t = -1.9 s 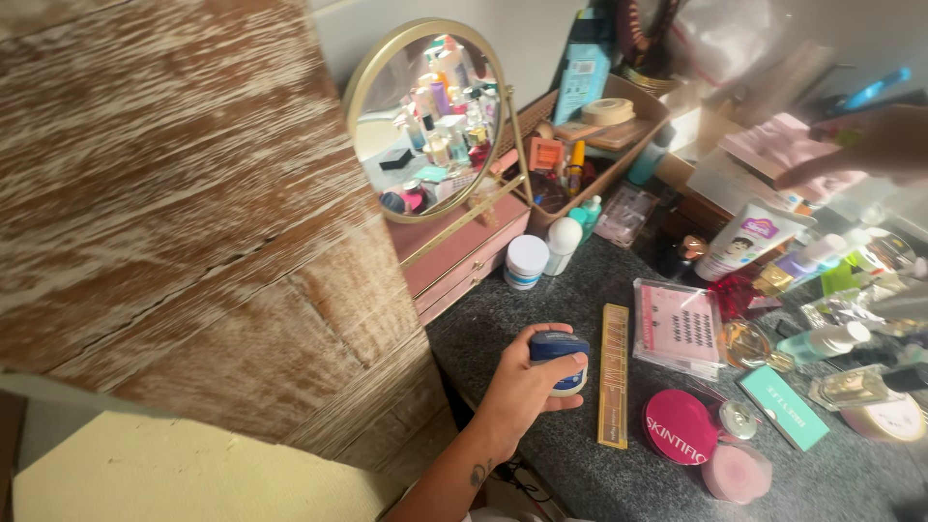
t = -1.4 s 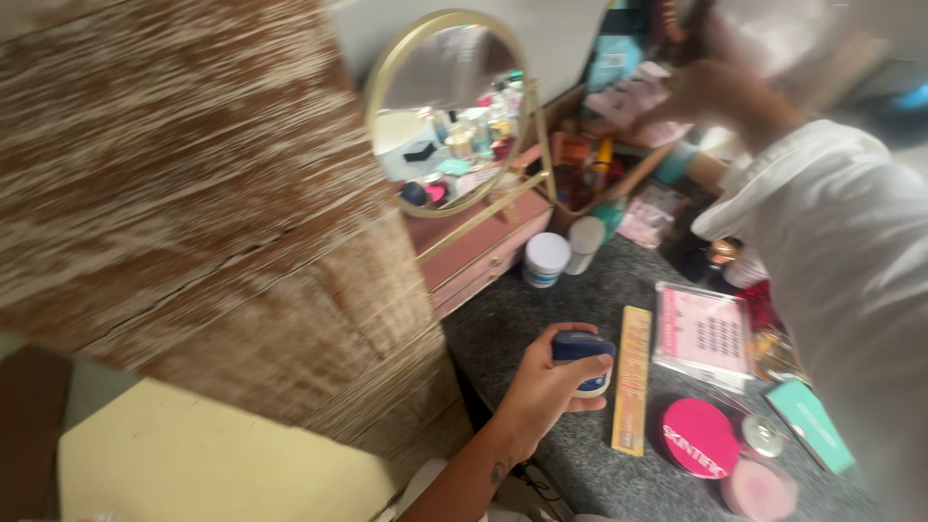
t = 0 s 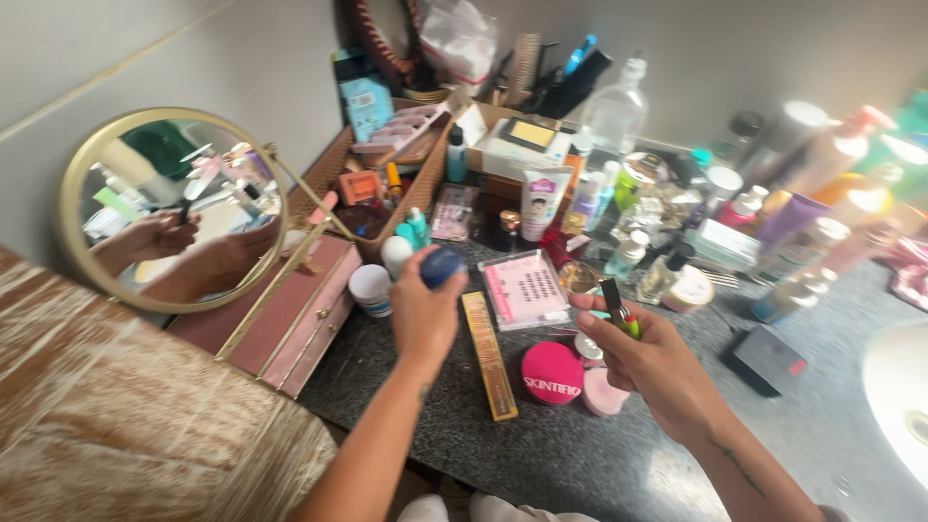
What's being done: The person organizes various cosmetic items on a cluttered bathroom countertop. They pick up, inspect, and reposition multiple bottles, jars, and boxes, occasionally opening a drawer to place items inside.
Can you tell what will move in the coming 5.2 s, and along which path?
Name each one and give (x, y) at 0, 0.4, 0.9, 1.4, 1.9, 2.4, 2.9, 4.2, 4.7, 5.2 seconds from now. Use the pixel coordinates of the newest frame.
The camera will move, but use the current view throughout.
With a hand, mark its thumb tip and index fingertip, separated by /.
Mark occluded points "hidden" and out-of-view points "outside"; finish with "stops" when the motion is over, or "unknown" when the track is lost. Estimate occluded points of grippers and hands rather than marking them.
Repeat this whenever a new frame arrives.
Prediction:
petroleum jelly jar with dark blue lid: (442, 268) (365, 336) (361, 319) (359, 318) (365, 309) stops
small green bottle with black cap: (621, 312) (661, 373) (664, 372) hidden hidden hidden (517, 320) hidden hidden hidden
round hot pink Skintific compact: (552, 373) (552, 373) (552, 373) (544, 372) (458, 318) (431, 296) stops
long narrow yellow box: (489, 357) (489, 357) (489, 357) (489, 357) (489, 357) (485, 338) (480, 308) (383, 197) stops
left hand: (462, 277)/(438, 253) (383, 337)/(351, 318) (360, 338)/(332, 325) (367, 331)/(341, 324) (430, 374)/(407, 354) (532, 391)/(473, 349) (494, 362)/(467, 332) (485, 336)/(476, 312) (519, 338)/(514, 318) (473, 362)/(466, 338)
right hand: (585, 320)/(569, 307) (624, 372)/(609, 364) (626, 374)/(609, 363) (551, 423)/(555, 339) (476, 358)/(470, 287) (473, 306)/(490, 261) (493, 328)/(519, 355) (568, 285)/(565, 278) (567, 298)/(576, 291) (521, 55)/(540, 55)

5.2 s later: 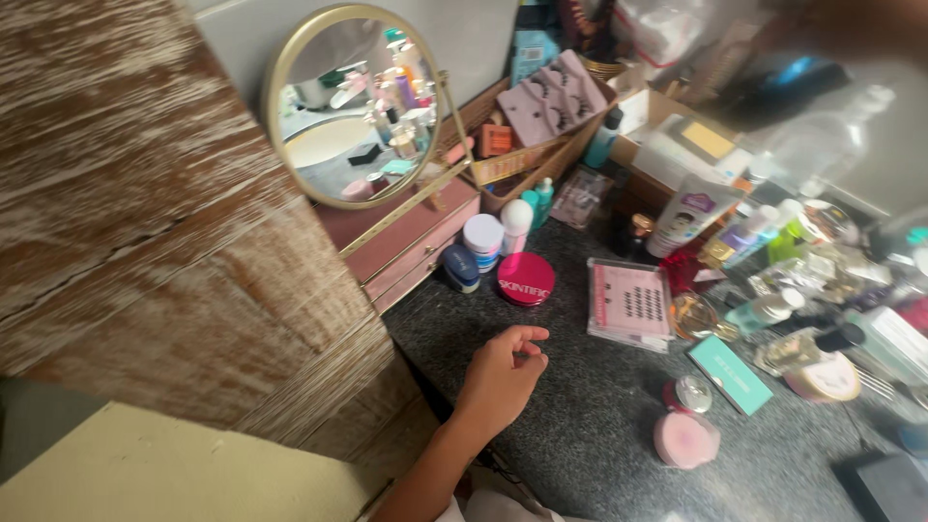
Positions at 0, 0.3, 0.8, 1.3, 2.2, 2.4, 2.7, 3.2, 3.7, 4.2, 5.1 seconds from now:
small green bottle with black cap: hidden hidden (533, 134) (499, 149) (518, 151) hidden hidden hidden hidden hidden (793, 235)
clear and pink lash cluster case: (629, 303) (629, 303) (629, 303) (629, 303) (629, 303) (629, 303) (629, 303) (631, 317) (628, 299) (619, 274) (574, 201)
black compact with yellow powder: (705, 141) (705, 141) (705, 141) (705, 141) (705, 141) (705, 141) (705, 141) (705, 141) (705, 141) (707, 134) (597, 184)
slim mauve cosmetic pencil: hidden (567, 140) (510, 171) (492, 186) (482, 194) (487, 200) stops
left hand: (544, 361)/(545, 334) (528, 357)/(528, 331) (510, 369)/(508, 345) (504, 376)/(502, 350) (496, 393)/(494, 365) (502, 394)/(502, 365) (576, 340)/(564, 317) (595, 307)/(587, 304) (599, 295)/(603, 299) (596, 277)/(588, 264) (593, 200)/(550, 212)
right hand: (725, 57)/(746, 63) (600, 119)/(603, 99) (524, 162)/(523, 139) (506, 174)/(518, 157) (501, 170)/(511, 158) (598, 140)/(606, 134) (650, 307)/(664, 300) (635, 345)/(666, 351) (707, 158)/(749, 145) (702, 152)/(731, 131) (738, 248)/(756, 224)

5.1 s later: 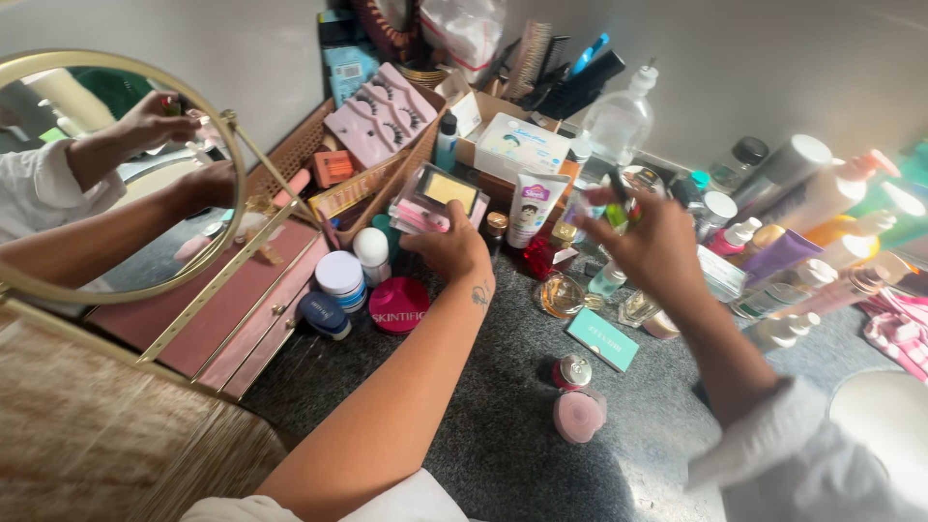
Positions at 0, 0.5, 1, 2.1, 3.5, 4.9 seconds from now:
small green bottle with black cap: (619, 203) (576, 150) hidden (587, 158) (707, 235) (615, 313)
clear and pink lash cluster case: (429, 212) (431, 208) (437, 211) (428, 193) (442, 214) (447, 197)
white box with blue print: (522, 148) (519, 149) (521, 150) (540, 159) stops
left hand: (452, 204)/(417, 224) (455, 196)/(420, 225) (458, 200)/(430, 229) (438, 187)/(423, 230) (479, 174)/(473, 168) (613, 310)/(615, 292)
right hand: (580, 225)/(590, 199) (565, 203)/(585, 158) (552, 214)/(573, 170) (579, 218)/(611, 180) (640, 244)/(646, 237) (639, 274)/(581, 286)

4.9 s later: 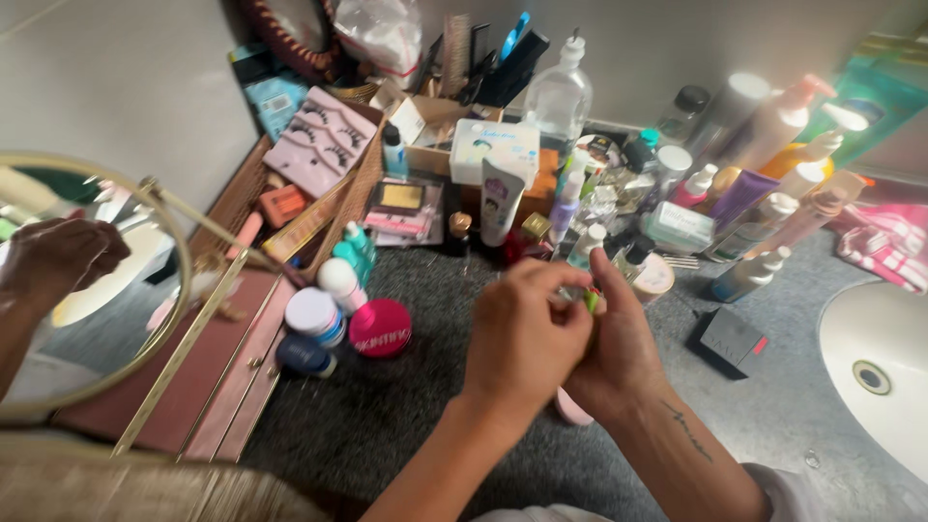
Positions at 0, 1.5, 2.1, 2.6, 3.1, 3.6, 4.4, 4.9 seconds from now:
small green bottle with black cap: (589, 299) (696, 382) (620, 336) (514, 293) (440, 263) (420, 271) (374, 288) (276, 302)
bunch of thin hairpins: hidden hidden hidden hidden (399, 364) (401, 371) (371, 345) (321, 425)
left hand: (585, 297)/(584, 279) (443, 284)/(416, 273) (416, 314)/(415, 333) (408, 367)/(411, 391) (394, 350)/(397, 373) (394, 361)/(403, 378) (367, 339)/(380, 334) (324, 426)/(344, 411)
right hand: (604, 253)/(552, 277) (695, 319)/(685, 337) (597, 286)/(586, 289) (411, 267)/(387, 248) (434, 278)/(430, 268) (422, 265)/(433, 260) (353, 327)/(386, 343) (256, 350)/(277, 338)

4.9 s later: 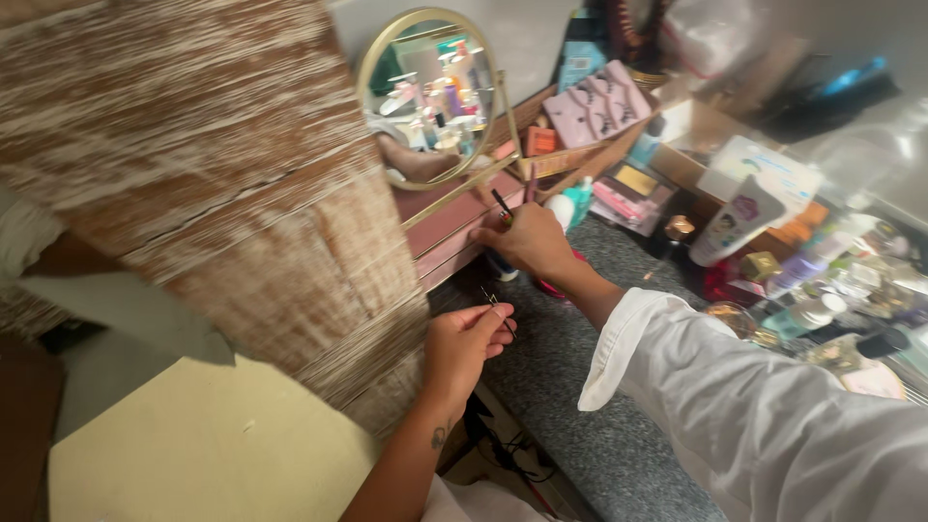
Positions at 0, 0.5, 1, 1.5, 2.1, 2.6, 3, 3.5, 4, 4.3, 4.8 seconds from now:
petroleum jelly jar with dark blue lid: (500, 267) (500, 267) (500, 267) (500, 267) (499, 253) (494, 259) (496, 270) (589, 273) (527, 274) (503, 280) (498, 301)
small green bottle with black cap: (505, 209) (510, 217) (521, 230) (595, 243) (640, 265) (678, 298) (716, 306) (667, 259) (628, 222) (630, 226) (634, 231)
small jar with plain white lid: hidden hidden hidden (559, 262) (586, 267) (617, 295) (655, 293) (609, 230) (588, 234) stops
small blue jar with labeled white lid: (523, 246) (523, 246) (523, 246) (523, 246) (523, 246) (523, 246) (523, 246) (523, 246) (523, 246) (525, 241) (567, 225)
bunch of thin hairpins: (496, 309) (472, 253) hidden hidden hidden hidden hidden hidden hidden hidden hidden
pink jewelry box top drawer: (467, 236) (475, 235) (494, 234) (477, 233) stops
left hand: (500, 310)/(513, 312) (481, 261)/(482, 267) (458, 236)/(462, 237) (503, 279)/(496, 273) (503, 265)/(472, 244) (531, 266)/(473, 260) (520, 272)/(489, 271) (608, 287)/(583, 268) (545, 281)/(525, 273) (519, 287)/(505, 276) (513, 311)/(502, 299)
right hand: (475, 234)/(488, 235) (486, 238)/(500, 242) (493, 246)/(514, 256) (557, 288)/(577, 242) (591, 267)/(599, 274) (627, 296)/(623, 304) (665, 292)/(658, 318) (615, 220)/(624, 249) (586, 228)/(604, 230) (522, 265)/(535, 226) (594, 227)/(582, 228)

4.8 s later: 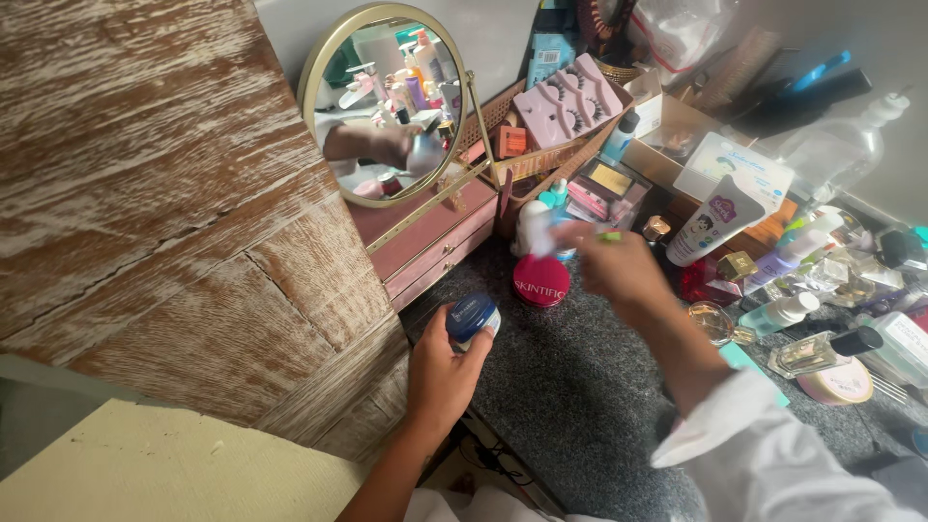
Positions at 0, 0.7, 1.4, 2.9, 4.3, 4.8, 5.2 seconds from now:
petroleum jelly jar with dark blue lid: (473, 319) (485, 323) (489, 318) (564, 284) (644, 260) (695, 86) (646, 107)
small green bottle with black cap: (609, 236) (605, 233) hidden hidden (678, 260) (743, 49) (841, 25)
round hot pink Skintific compact: (541, 280) (541, 280) (541, 280) (592, 160) (481, 160) stops
small blue jar with labeled white lid: (539, 232) (571, 220) stops
left hand: (490, 330)/(477, 317) (500, 333)/(490, 318) (505, 328)/(492, 313) (577, 295)/(573, 281) (592, 327)/(575, 281) (646, 233)/(642, 219) (658, 131)/(653, 79)
right hand: (568, 234)/(555, 233) (579, 218)/(587, 234) (559, 239)/(579, 199) (616, 165)/(621, 196) (634, 276)/(658, 257) (703, 101)/(719, 77) (776, 65)/(768, 43)

